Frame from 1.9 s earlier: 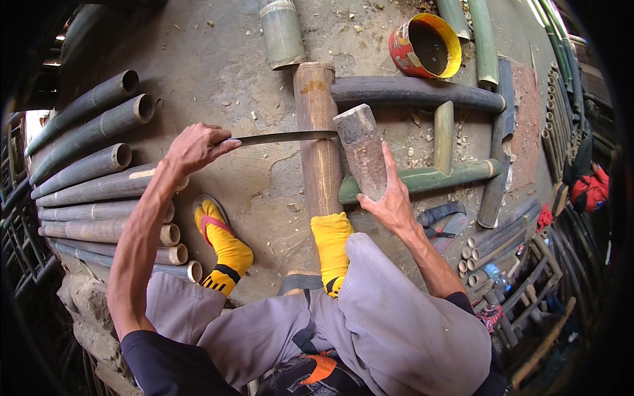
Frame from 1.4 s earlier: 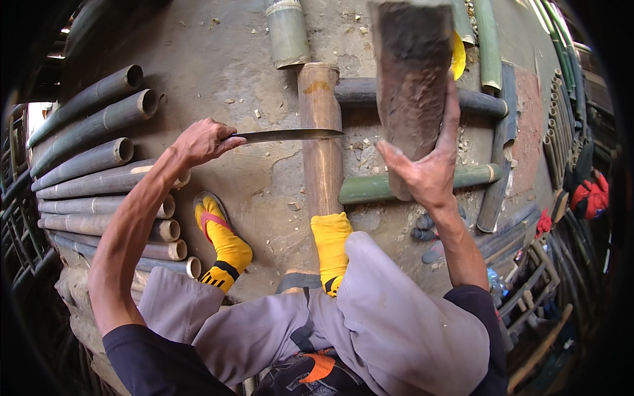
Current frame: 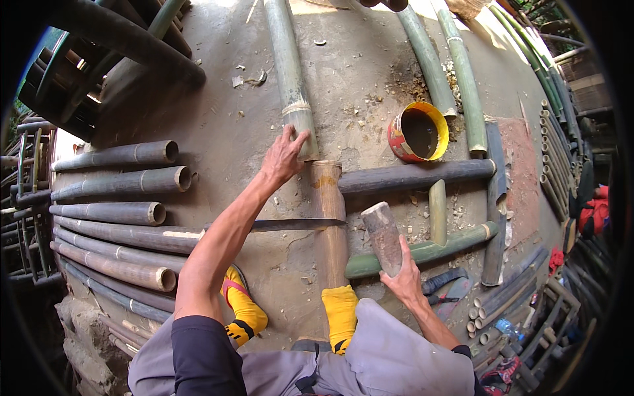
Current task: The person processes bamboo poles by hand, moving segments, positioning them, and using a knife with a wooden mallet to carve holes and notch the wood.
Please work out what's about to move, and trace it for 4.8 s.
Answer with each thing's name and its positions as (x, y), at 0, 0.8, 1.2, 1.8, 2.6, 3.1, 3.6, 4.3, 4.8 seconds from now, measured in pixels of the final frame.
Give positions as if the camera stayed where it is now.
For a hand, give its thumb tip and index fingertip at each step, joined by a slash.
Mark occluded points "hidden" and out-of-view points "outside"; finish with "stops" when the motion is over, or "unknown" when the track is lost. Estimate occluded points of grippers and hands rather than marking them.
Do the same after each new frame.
long knife with blue-collared handle: (282, 225) (282, 224) (283, 226) (285, 235) (289, 265) (287, 264) (282, 260) (282, 255) (290, 254)
wooden log mallet: (383, 238) (416, 179) (340, 195) (385, 225) (369, 269) (368, 266) (331, 275) (326, 271) (303, 367)
thick pale green bamboo pole: (289, 74) (367, 61) stops
left hand: (300, 167)/(309, 132) (236, 239)/(235, 229) (235, 241)/(236, 233) (248, 257)/(245, 250) (244, 268)/(243, 258) (244, 267)/(243, 256) (239, 261)/(242, 252) (239, 258)/(243, 249) (239, 255)/(243, 246)
right hand: (384, 274)/(405, 234) (394, 236)/(420, 176) (357, 247)/(365, 189) (375, 267)/(402, 232) (369, 303)/(391, 271) (372, 299)/(392, 267) (375, 276)/(351, 257) (368, 285)/(353, 257) (350, 323)/(325, 308)

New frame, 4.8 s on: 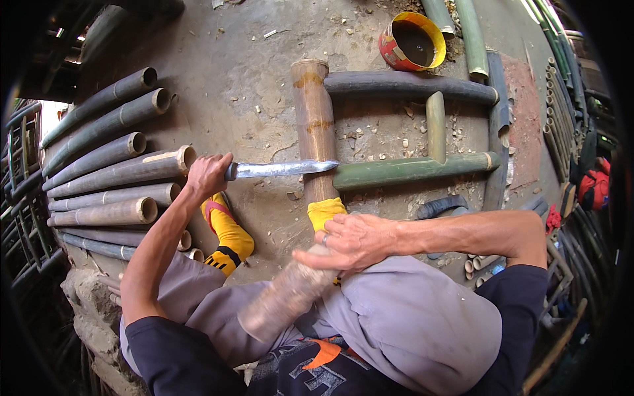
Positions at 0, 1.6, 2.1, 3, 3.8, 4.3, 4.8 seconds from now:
long knife with blue-collared handle: (275, 169) (355, 65) (396, 75) (459, 137) (456, 132) (458, 126) (458, 126)
wooden log mallet: (289, 295) (396, 182) (385, 191) (359, 203) stops
left hand: (221, 174)/(225, 164) (303, 89)/(301, 71) (368, 111)/(356, 94) (321, 62)/(312, 69) (317, 57)/(306, 67) (310, 54)/(307, 61) (320, 60)/(309, 65)
right hand: (339, 240)/(309, 219) (388, 216)/(412, 203) (381, 217)/(407, 200) (437, 174)/(451, 176) (436, 179)/(455, 181) (414, 233)/(424, 231) (424, 167)/(432, 156)

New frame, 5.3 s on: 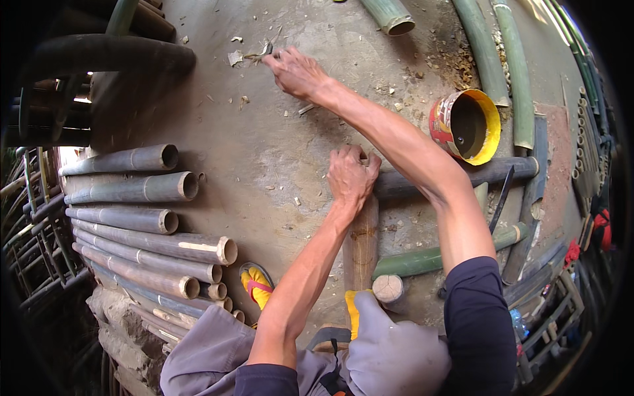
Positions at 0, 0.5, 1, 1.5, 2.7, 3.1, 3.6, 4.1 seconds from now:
small curved bamboo chip: (265, 49) (290, 60) (425, 273) (408, 282) hidden hidden hidden hidden
left hand: (371, 154)/(360, 157) (373, 153)/(362, 156) (345, 165)/(329, 147) (336, 266)/(335, 259) (358, 301)/(348, 285) (363, 309)/(354, 291) (362, 307)/(352, 293) (321, 253)/(313, 240)
right hand: (280, 74)/(272, 64) (283, 68)/(288, 56) (430, 269)/(441, 257) (415, 280)/(425, 270) (371, 285)/(374, 280) (371, 279)/(371, 273) (374, 287)/(373, 279) (395, 307)/(397, 299)

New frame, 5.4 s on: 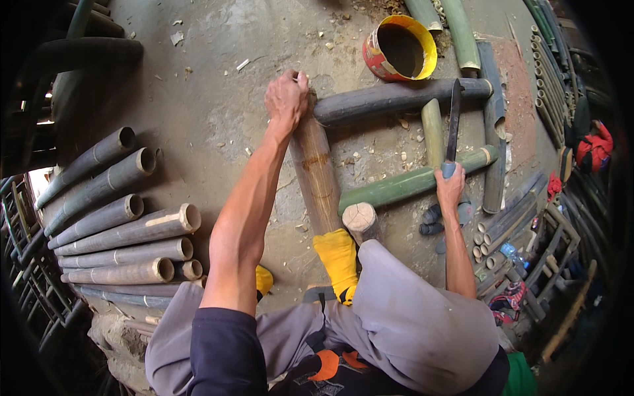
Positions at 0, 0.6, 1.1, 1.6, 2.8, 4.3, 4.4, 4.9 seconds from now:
long knife with blue-collared handle: (453, 134) (441, 132) (304, 123) (268, 167) (260, 170) (265, 182) (264, 182) (272, 193)
wooden log mallet: (363, 224) (363, 224) (363, 223) (363, 222) (322, 147) (324, 101) (318, 121) (390, 140)
gray bamboo segment with pale scraped end: (127, 230) (117, 239) (114, 244) stops
left hand: (305, 79)/(298, 83) (200, 218)/(199, 204) (272, 218)/(264, 181) (231, 204)/(225, 190) (217, 186)/(215, 180) (227, 204)/(223, 197) (227, 204)/(223, 197) (242, 227)/(235, 219)
right hand: (438, 176)/(451, 169) (414, 181)/(431, 172) (337, 215)/(352, 176) (368, 261)/(384, 233) (329, 179)/(326, 125) (328, 177)/(334, 107) (323, 193)/(330, 131) (383, 171)/(406, 141)

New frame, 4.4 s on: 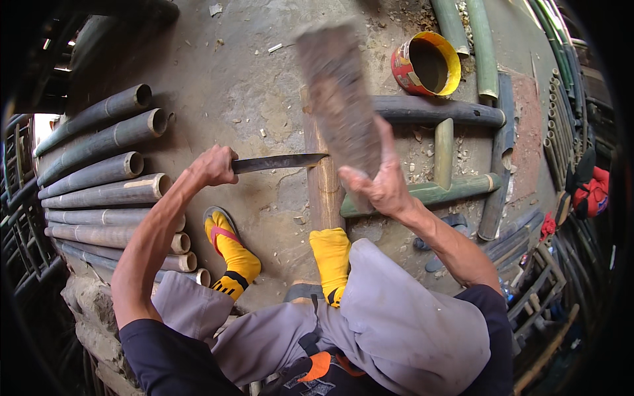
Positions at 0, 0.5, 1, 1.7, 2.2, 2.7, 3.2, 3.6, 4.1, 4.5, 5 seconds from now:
long knife with blue-collared handle: (272, 162) (277, 175) (321, 49) (316, 107) (276, 155) (276, 155) (275, 154) (271, 155) (272, 160) (269, 168) (278, 172)
wooden log mallet: (342, 109) (403, 145) (408, 153) (422, 173) (364, 170) (364, 166) (330, 104) (327, 133) (324, 122) (318, 158) (357, 146)
left hand: (231, 177)/(228, 170) (242, 204)/(235, 195) (249, 68)/(254, 51) (290, 123)/(289, 104) (228, 171)/(225, 161) (229, 168)/(226, 162) (226, 165)/(224, 160) (231, 169)/(229, 162) (231, 176)/(228, 169) (232, 179)/(230, 171) (244, 199)/(239, 196)
right hand: (338, 176)/(353, 119) (392, 172)/(419, 147) (396, 187)/(431, 169) (402, 202)/(431, 179) (357, 208)/(388, 164) (362, 210)/(390, 161) (348, 164)/(371, 80) (347, 171)/(346, 102) (346, 160)/(341, 92) (339, 193)/(333, 133) (361, 187)/(378, 145)

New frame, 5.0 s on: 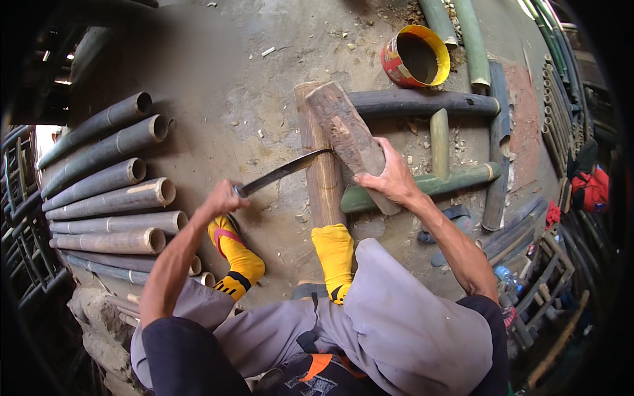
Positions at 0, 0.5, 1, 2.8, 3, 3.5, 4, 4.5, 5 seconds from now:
long knife with blue-collared handle: (277, 173) (274, 168) (284, 200) (285, 186) (281, 186) (282, 182) (304, 224) (273, 152) (273, 152)
wooden log mallet: (352, 142) (391, 146) (395, 161) (312, 307) (322, 209) (321, 209) (401, 184) (364, 164) (363, 165)
left hand: (246, 201)/(240, 198) (241, 197)/(235, 190) (237, 205)/(235, 196) (234, 187)/(237, 179) (234, 189)/(238, 181) (232, 185)/(237, 176) (258, 255)/(254, 237) (226, 170)/(221, 162) (228, 167)/(223, 161)
right hand: (358, 180)/(372, 138) (382, 170)/(407, 146) (388, 200)/(412, 170) (343, 267)/(316, 262) (350, 230)/(328, 202) (359, 232)/(345, 184) (394, 218)/(416, 195) (366, 206)/(390, 161) (365, 206)/(388, 161)

